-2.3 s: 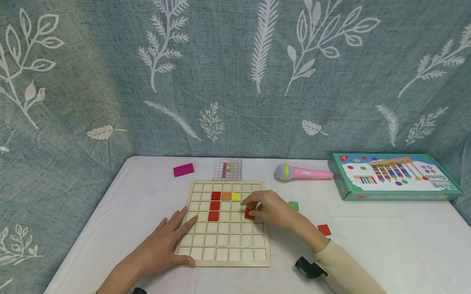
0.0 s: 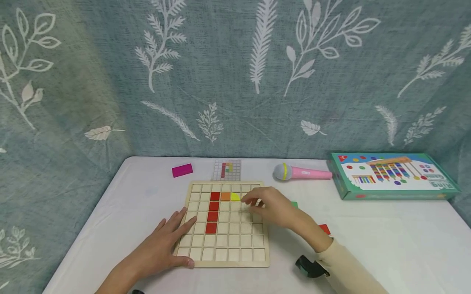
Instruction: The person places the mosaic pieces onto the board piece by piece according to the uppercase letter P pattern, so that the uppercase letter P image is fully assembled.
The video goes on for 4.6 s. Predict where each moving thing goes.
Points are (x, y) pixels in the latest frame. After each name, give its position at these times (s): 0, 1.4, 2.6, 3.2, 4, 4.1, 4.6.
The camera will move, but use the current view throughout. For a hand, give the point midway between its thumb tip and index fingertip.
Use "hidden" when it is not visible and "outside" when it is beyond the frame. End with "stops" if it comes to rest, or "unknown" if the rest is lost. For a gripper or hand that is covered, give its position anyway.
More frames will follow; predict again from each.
red square tile: (325, 229) (323, 229) (294, 219) (256, 221) (211, 234) (210, 236) (209, 241)
right hand: (236, 205) (306, 225) (279, 211) (242, 212) (198, 225) (196, 227) (195, 233)

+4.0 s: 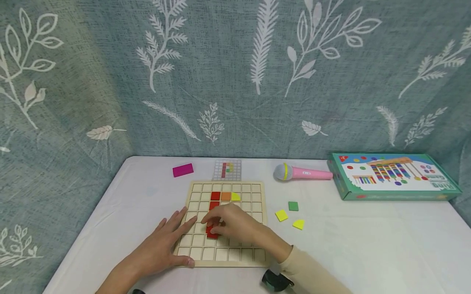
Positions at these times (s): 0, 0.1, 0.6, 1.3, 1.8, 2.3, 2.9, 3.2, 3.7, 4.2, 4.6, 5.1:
green square tile: (293, 206) (293, 206) (293, 206) (293, 206) (293, 206) (293, 206) (293, 209) (287, 207) (266, 208) (243, 212) (227, 216) (224, 218)
right hand: (199, 224) (197, 227) (195, 232) (207, 226) (252, 206) (280, 203) (280, 200) (274, 199) (253, 201) (229, 205) (213, 209) (210, 210)

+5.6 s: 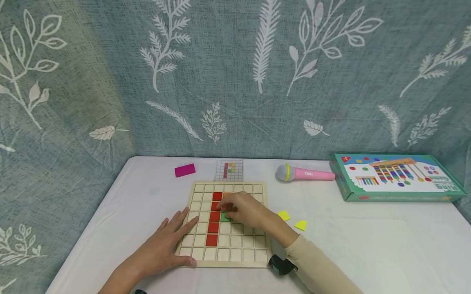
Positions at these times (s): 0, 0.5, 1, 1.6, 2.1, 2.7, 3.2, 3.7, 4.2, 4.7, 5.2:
yellow quarter-circle tile: (301, 225) (301, 225) (301, 225) (301, 225) (304, 226) (283, 222) (255, 215) (239, 214) (236, 216) stops
right hand: (213, 210) (240, 205) (274, 211) (286, 223) (286, 220) (268, 216) (241, 209) (226, 208) (223, 208) (222, 209) (229, 204)

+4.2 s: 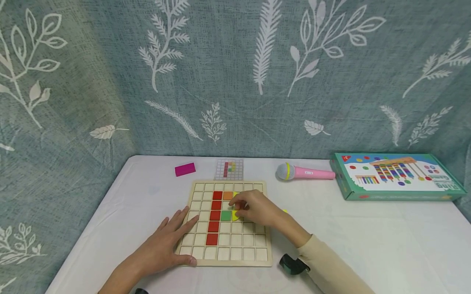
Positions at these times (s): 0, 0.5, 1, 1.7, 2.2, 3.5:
yellow square tile: (286, 211) (286, 211) (284, 212) (283, 213) (288, 216) (243, 208)
right hand: (224, 208) (223, 209) (230, 204) (267, 211) (272, 210) (230, 199)

